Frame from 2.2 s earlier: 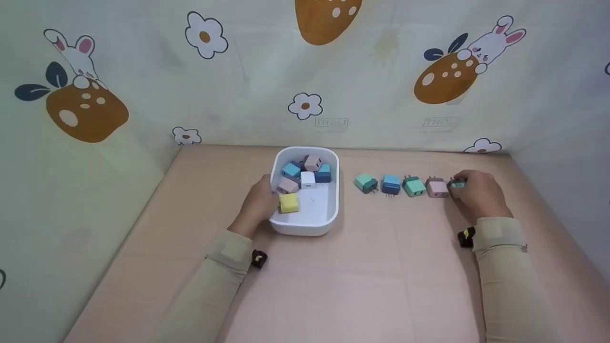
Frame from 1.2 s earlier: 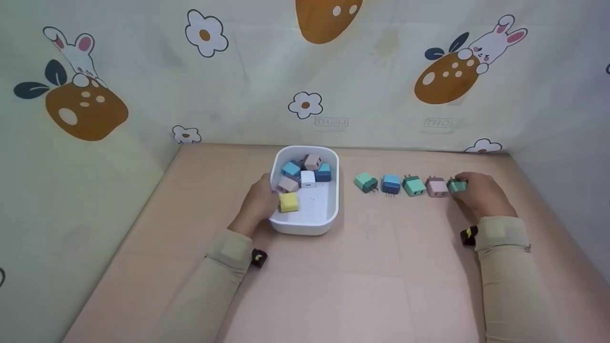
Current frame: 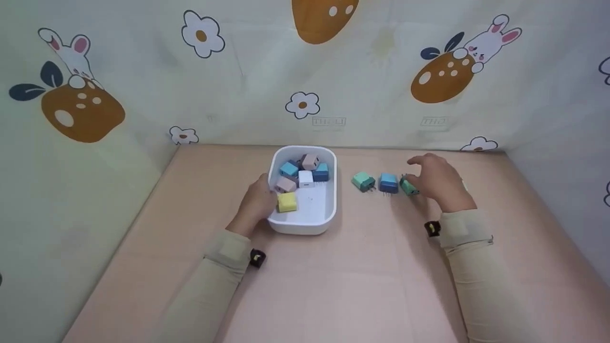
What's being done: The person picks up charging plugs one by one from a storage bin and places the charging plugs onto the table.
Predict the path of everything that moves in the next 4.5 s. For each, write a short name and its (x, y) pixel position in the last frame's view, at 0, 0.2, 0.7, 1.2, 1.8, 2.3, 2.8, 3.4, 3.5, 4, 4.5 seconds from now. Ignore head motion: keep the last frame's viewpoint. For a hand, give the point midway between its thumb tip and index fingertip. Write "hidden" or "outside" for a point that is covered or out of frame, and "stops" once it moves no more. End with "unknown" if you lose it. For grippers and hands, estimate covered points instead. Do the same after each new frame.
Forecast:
yellow charging plug: (287, 202) (287, 202) (287, 202) (287, 202) (283, 202) (282, 204) (283, 204) (292, 204) (293, 204) (301, 199) (315, 187)
right hand: (404, 174) (388, 173) (341, 175) (294, 196) (277, 204) (274, 205) (276, 206) (288, 207) (289, 206) (294, 201) (305, 187)

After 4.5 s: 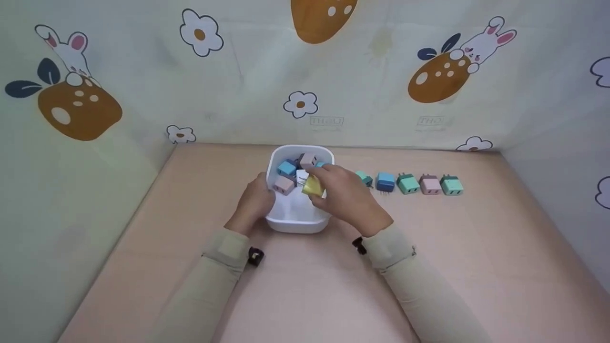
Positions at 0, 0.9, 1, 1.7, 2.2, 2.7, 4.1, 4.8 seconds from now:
yellow charging plug: (313, 186) (357, 172) (358, 174) (363, 189) (362, 196) (361, 198) (361, 199) (364, 202)
right hand: (303, 186) (351, 176) (353, 178) (358, 194) (360, 201) (361, 207) (358, 206) (363, 196)

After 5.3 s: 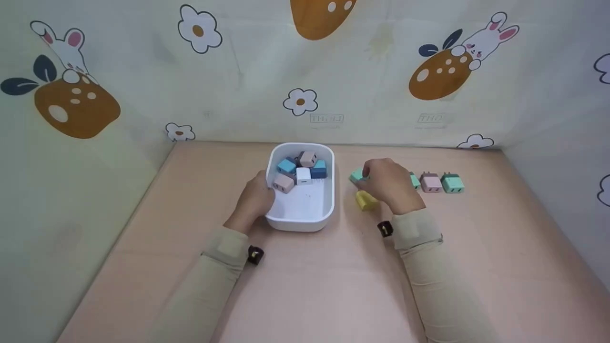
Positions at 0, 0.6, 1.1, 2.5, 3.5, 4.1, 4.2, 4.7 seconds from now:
right hand: (355, 183) (345, 179) (332, 176) (300, 157) (298, 166) stops

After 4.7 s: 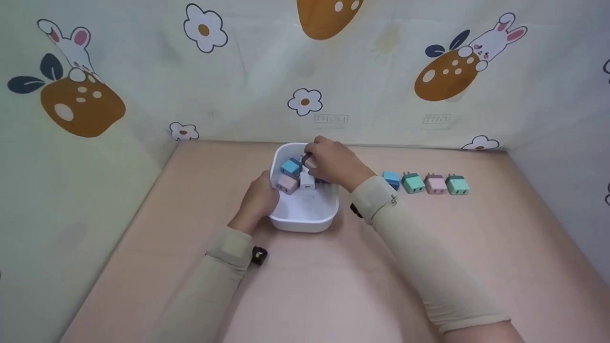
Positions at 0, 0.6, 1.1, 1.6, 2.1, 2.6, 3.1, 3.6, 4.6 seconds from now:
pink and brown charging plug: (310, 162) (319, 167) (340, 174) (367, 178) (384, 184) (393, 189) (396, 192) (397, 196) (395, 205)
right hand: (302, 165) (311, 173) (330, 181) (356, 185) (373, 189) (384, 193) (388, 194) (389, 200) (386, 213)

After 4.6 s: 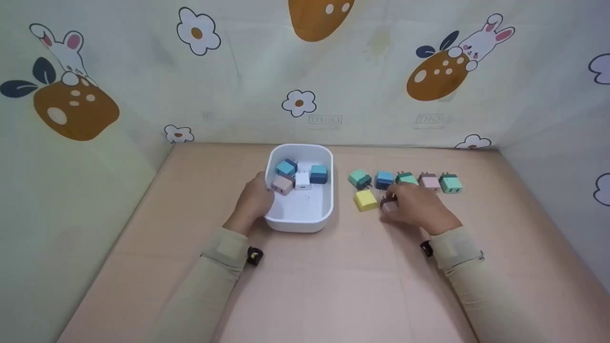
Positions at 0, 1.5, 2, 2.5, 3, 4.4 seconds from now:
right hand: (380, 212) (383, 208) (385, 208) (388, 205) (394, 196) (372, 186)

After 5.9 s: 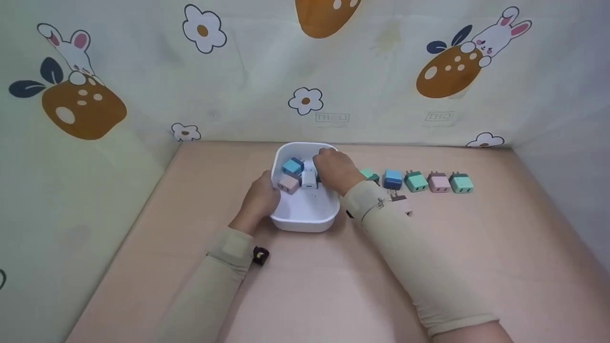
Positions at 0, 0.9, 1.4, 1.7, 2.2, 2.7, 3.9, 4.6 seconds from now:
two-tone blue charging plug: (318, 176) (318, 187) (318, 193) (316, 188) (319, 180) (337, 179) (400, 183) (422, 184)
right hand: (316, 172) (319, 182) (316, 191) (310, 192) (310, 183) (328, 184) (393, 187) (415, 189)

